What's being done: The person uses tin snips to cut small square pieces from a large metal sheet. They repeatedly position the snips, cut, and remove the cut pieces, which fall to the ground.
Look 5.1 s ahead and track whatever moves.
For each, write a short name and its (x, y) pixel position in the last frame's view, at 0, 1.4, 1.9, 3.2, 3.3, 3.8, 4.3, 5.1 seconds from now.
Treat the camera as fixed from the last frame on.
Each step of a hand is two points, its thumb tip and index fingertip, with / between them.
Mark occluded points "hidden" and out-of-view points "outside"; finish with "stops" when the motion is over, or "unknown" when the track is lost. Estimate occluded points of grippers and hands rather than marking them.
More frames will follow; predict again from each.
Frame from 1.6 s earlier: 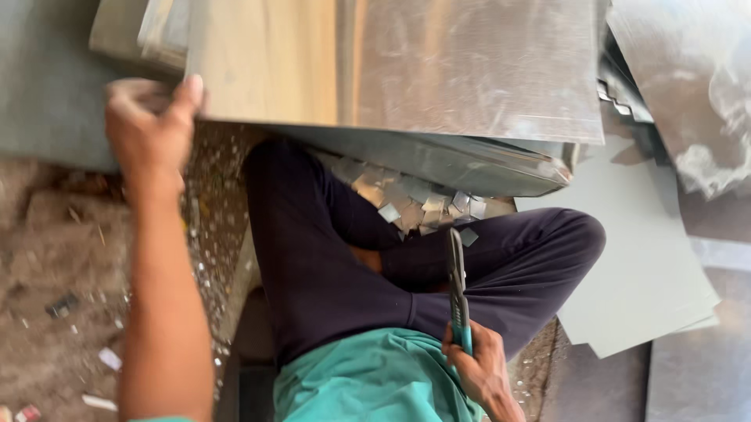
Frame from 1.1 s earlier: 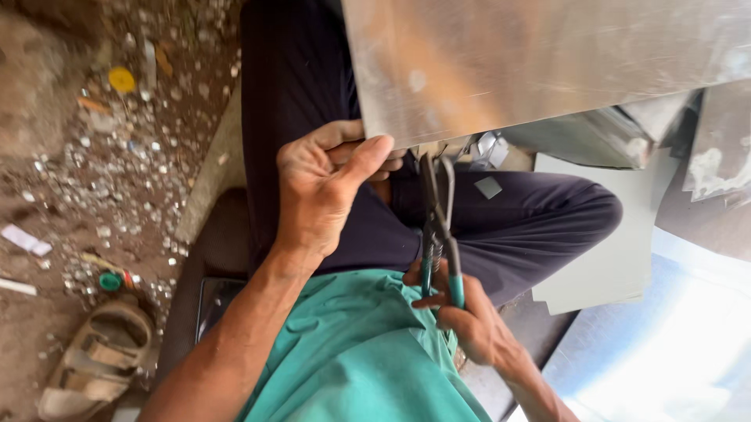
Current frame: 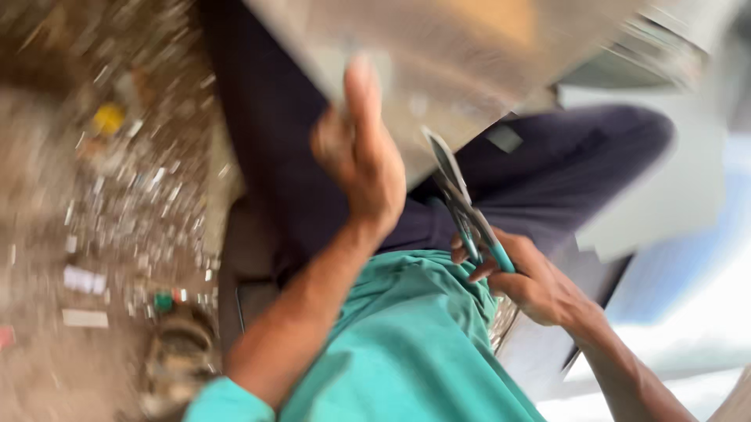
teal-handled tin snips: (465, 205) (528, 235) (487, 231) (509, 235) (525, 255) (520, 217) (515, 215) (479, 213)
large shiny metal sheet: (440, 64) (403, 24) (579, 52) (520, 64) (469, 41) (476, 56) (486, 53) outside
left hand: (369, 60)/(393, 97) (532, 170)/(520, 154) (414, 121)/(418, 119) (495, 77)/(485, 111) (521, 127)/(506, 151) (559, 161)/(552, 152) (569, 158)/(560, 150) outside
right hand: (492, 285)/(461, 247) (508, 288)/(502, 284) (475, 293)/(460, 277) (520, 308)/(487, 270) (514, 317)/(491, 276) (495, 284)/(483, 239) (491, 268)/(486, 264) (466, 266)/(459, 259)

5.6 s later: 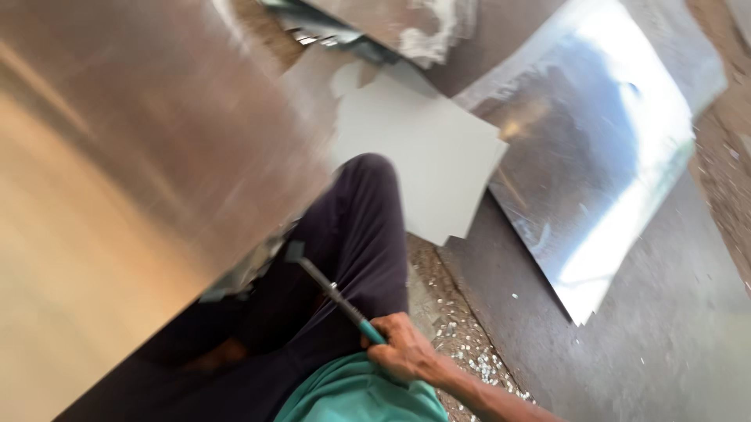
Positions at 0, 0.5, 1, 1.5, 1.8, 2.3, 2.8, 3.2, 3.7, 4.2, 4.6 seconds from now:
teal-handled tin snips: (338, 298) (351, 312) (287, 323) (304, 309) (363, 290) (355, 279) (370, 270) (372, 281) (309, 321) (302, 312) (324, 307)
large shiny metal sheet: (135, 182) (268, 162) (280, 177) (283, 186) (201, 271) (196, 311) (194, 299) (176, 299) (299, 194) (308, 202) (296, 226)
left hand: (119, 325)/(115, 309) (202, 352)/(204, 337) (195, 352)/(199, 341) (117, 308)/(164, 316) (224, 286)/(252, 290) (304, 258)/(297, 254) (297, 251)/(288, 243) (193, 320)/(192, 302) (203, 340)/(211, 334) (215, 336)/(219, 330) (152, 294)/(196, 307)
right hand: (377, 356)/(371, 352) (397, 363)/(379, 359) (345, 380)/(308, 360) (356, 349)/(352, 352) (399, 343)/(363, 324) (383, 349)/(358, 320) (404, 308)/(400, 306) (412, 325)/(411, 326) (369, 378)/(326, 365) (354, 366)/(338, 359) (383, 351)/(359, 345)

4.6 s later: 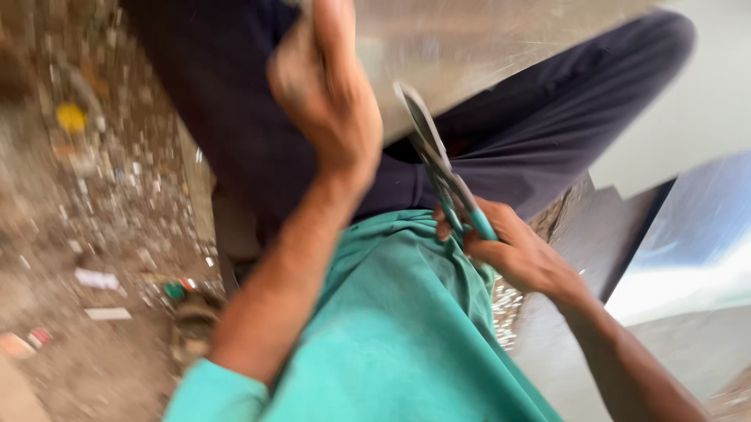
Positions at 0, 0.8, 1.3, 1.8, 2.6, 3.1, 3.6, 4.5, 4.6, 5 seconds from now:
teal-handled tin snips: (441, 168) (493, 170) (484, 189) (462, 189) (486, 172) (452, 154) (393, 118) (412, 140) (443, 162) (477, 142)
large shiny metal sheet: (469, 47) (300, 46) outside outside outside outside hidden hidden hidden hidden
large mottled metal sheet: hidden hidden hidden hidden outside outside outside outside outside (332, 2)
left hand: outside/(357, 59) (511, 114)/(504, 100) (491, 102)/(480, 94) (383, 88)/outside unknown
right hand: (472, 257)/(445, 229) (474, 248)/(462, 216) (497, 244)/(498, 234) (465, 253)/(459, 244) (472, 232)/(466, 226) (463, 228)/(453, 220) (412, 224)/(379, 170) (454, 210)/(437, 198) (485, 227)/(454, 199) (461, 238)/(442, 180)

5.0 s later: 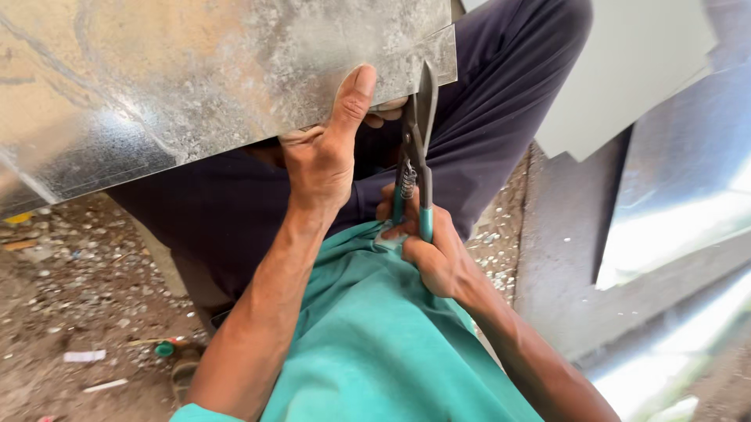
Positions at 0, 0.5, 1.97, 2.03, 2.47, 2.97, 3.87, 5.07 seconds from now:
teal-handled tin snips: (415, 158) (414, 148) (341, 191) (338, 189) (332, 167) (352, 175) (447, 159) (451, 171)
large mottled metal sheet: (211, 82) (225, 97) (323, 38) (329, 41) (350, 58) (406, 37) (287, 60) (215, 51)
left hand: (363, 91)/(365, 74) (379, 93)/(374, 80) (190, 153)/(198, 146) (201, 149)/(209, 142) (222, 144)/(227, 137) (147, 71)/(154, 69) (441, 94)/(437, 79) outside/(13, 105)
right hand: (417, 255)/(392, 200) (414, 233)/(397, 205) (377, 280)/(336, 234) (372, 277)/(332, 232) (361, 259)/(335, 226) (374, 243)/(368, 241) (434, 250)/(415, 195) (444, 238)/(438, 240)

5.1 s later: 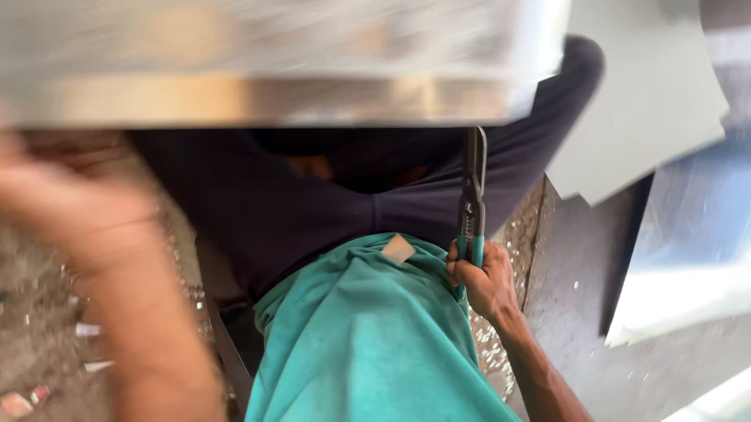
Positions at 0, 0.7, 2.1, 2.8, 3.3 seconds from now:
teal-handled tin snips: (472, 202) (387, 185) (330, 215) (390, 187) (395, 202)
large mottled metal sheet: (282, 61) (429, 40) outside outside outside
left hand: (42, 113)/(116, 73) (280, 89)/(294, 87) (216, 61)/(256, 88) (323, 104)/(340, 121) (358, 118)/(365, 136)
right hand: (457, 266)/(451, 266) (383, 280)/(363, 227) (383, 281)/(369, 246) (386, 249)/(377, 250) (683, 229)/(687, 225)

